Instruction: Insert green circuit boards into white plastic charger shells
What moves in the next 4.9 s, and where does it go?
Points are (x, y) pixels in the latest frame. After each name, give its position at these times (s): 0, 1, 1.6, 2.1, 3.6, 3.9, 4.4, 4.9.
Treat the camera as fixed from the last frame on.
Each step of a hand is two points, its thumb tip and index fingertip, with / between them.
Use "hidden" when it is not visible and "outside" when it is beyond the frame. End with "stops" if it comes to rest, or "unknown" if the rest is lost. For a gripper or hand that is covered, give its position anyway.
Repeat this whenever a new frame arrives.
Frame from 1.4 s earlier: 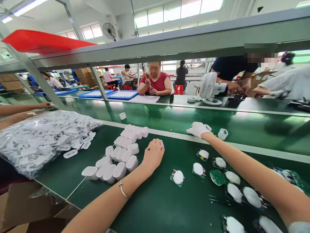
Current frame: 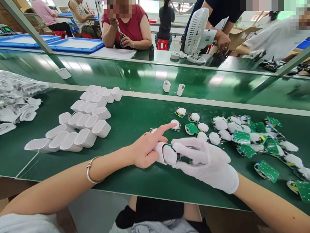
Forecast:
white plastic charger shell: (162, 153) (161, 158) (165, 144) (166, 144) (174, 148) stops
green circuit board with white pad: (170, 155) (170, 157) (180, 146) (179, 147) (175, 148) stops
thin metal pick tool: hidden hidden hidden hidden (185, 140) (182, 142) (184, 141) (179, 143)
left hand: (156, 155)/(175, 125) (165, 151)/(174, 125) (166, 154)/(169, 138) (165, 153)/(171, 138) (169, 157)/(176, 140) (169, 157)/(178, 149) (172, 159)/(178, 147) (172, 161)/(177, 147)
right hand: (178, 156)/(173, 149) (178, 157)/(170, 153) (182, 148)/(181, 142) (180, 150)/(177, 143) (196, 141)/(188, 140) (191, 143)/(182, 142) (200, 143)/(189, 144) (197, 147)/(181, 143)

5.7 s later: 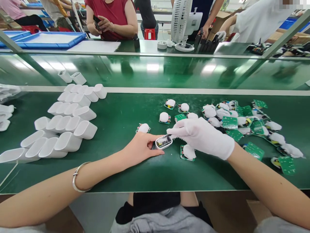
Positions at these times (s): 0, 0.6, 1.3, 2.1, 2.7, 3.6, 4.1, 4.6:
white plastic charger shell: (164, 142) (164, 142) (157, 151) (190, 80) (138, 76) stops
white plastic charger shell: (85, 114) (85, 114) (85, 114) (85, 109) (131, 110) (149, 128) (150, 130) (152, 131)
green circuit board with white pad: (164, 142) (167, 143) (182, 95) (189, 74) (166, 56) stops
green circuit board with white pad: (170, 104) (170, 104) (170, 104) (170, 104) (169, 104) (160, 131) (159, 134) (159, 133)
left hand: (164, 153)/(166, 141) (164, 154)/(166, 143) (145, 122)/(144, 109) (90, 117)/(97, 114) (139, 116)/(124, 97) (149, 133)/(149, 109) (149, 131)/(155, 117) (151, 131)/(157, 119)
right hand: (178, 131)/(171, 136) (180, 132)/(171, 136) (164, 151)/(159, 152) (192, 80)/(193, 77) (170, 110)/(169, 101) (166, 137)/(165, 126) (169, 137)/(155, 144) (167, 136)/(156, 136)

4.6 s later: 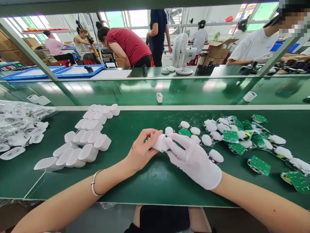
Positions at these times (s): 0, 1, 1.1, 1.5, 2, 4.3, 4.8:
white plastic charger shell: (160, 143) (167, 157) (167, 156) (167, 156) (167, 157) (85, 101) (85, 101)
green circuit board with white pad: (166, 144) (169, 157) (168, 155) (168, 155) (168, 155) (147, 119) (147, 119)
thin metal pick tool: hidden (175, 143) (175, 148) (175, 148) (169, 148) (193, 129) (192, 129)
black smartphone: (165, 218) (165, 218) (165, 218) (165, 218) (165, 218) (152, 216) (149, 217)
left hand: (159, 143)/(165, 132) (170, 169)/(172, 154) (170, 169)/(173, 155) (170, 169)/(173, 157) (170, 169)/(163, 164) outside/(146, 209) outside/(144, 206)
right hand: (173, 148)/(163, 148) (182, 144)/(181, 145) (186, 144)/(181, 146) (190, 145)/(184, 149) (180, 147)/(174, 151) (188, 130)/(183, 128) unknown

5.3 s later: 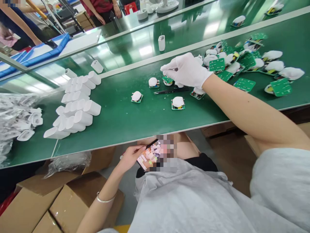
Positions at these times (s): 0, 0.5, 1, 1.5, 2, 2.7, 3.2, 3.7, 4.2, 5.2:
white plastic charger shell: (162, 43) (162, 43) (162, 43) (162, 43) (162, 43) (104, 53) (93, 54) stops
green circuit board with white pad: (238, 21) (238, 21) (238, 21) (238, 21) (238, 21) (238, 21) (167, 37) hidden hidden hidden
green circuit board with white pad: (274, 10) (274, 10) (274, 10) (274, 10) (274, 10) (274, 10) (274, 10) (166, 16) (140, 64) hidden
thin metal pick tool: (170, 69) (170, 71) (170, 73) (172, 71) (177, 60) hidden hidden hidden hidden hidden
black smartphone: (154, 153) (154, 150) (154, 151) (154, 151) (153, 152) hidden hidden (155, 153) (153, 152) (162, 151)
left hand: (147, 148)/(149, 150) (143, 148)/(147, 146) (147, 156)/(143, 146) (152, 159)/(145, 145) (152, 159)/(146, 145) unknown
right hand: (165, 73)/(161, 73) (165, 74)/(163, 74) (165, 76)/(163, 77) (165, 75)/(163, 76) (169, 63)/(167, 60) (115, 66)/(112, 56) (171, 45)/(174, 39) (189, 34)/(191, 33) (177, 70)/(171, 54) (163, 90)/(155, 77)

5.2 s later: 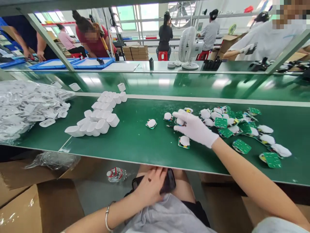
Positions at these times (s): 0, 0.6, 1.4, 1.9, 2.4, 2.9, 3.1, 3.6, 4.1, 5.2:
white plastic charger shell: (113, 120) (113, 119) (159, 137) (160, 135) (158, 136) (160, 135) (161, 137) (164, 137) (167, 140) (168, 140)
green circuit board with white pad: (184, 142) (168, 138) (169, 135) (173, 131) (166, 135) (165, 134) (165, 137) (164, 135) (167, 139) (168, 140)
left hand: (164, 193)/(168, 169) (115, 119)/(114, 119) (157, 141)/(164, 125) (158, 136)/(163, 123) (160, 133)/(165, 122) (162, 135)/(165, 118) (164, 136)/(167, 119) (165, 138)/(169, 122) (164, 144)/(170, 131) (165, 145)/(171, 135)
right hand: (176, 126)/(172, 115) (172, 142)/(166, 134) (170, 138)/(163, 129) (176, 132)/(172, 125) (171, 134)/(164, 129) (166, 130)/(166, 115) (162, 131)/(158, 126) (160, 129)/(160, 134) (180, 125)/(184, 125) (178, 127)/(170, 129)

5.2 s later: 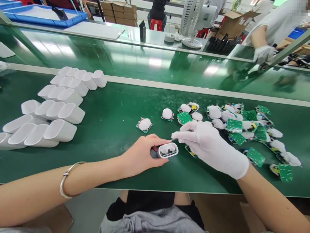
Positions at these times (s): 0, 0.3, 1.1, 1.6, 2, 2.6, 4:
left hand: (165, 160)/(173, 145) (165, 160)/(172, 154) (166, 161)/(174, 153) (166, 162)/(171, 156) (167, 163)/(172, 145) (167, 161)/(172, 154) (166, 161)/(172, 154)
right hand: (186, 136)/(172, 137) (186, 138)/(169, 139) (197, 138)/(174, 136) (196, 139)/(177, 140) (196, 137)/(181, 138) (196, 137)/(178, 139) (193, 138)/(176, 142)

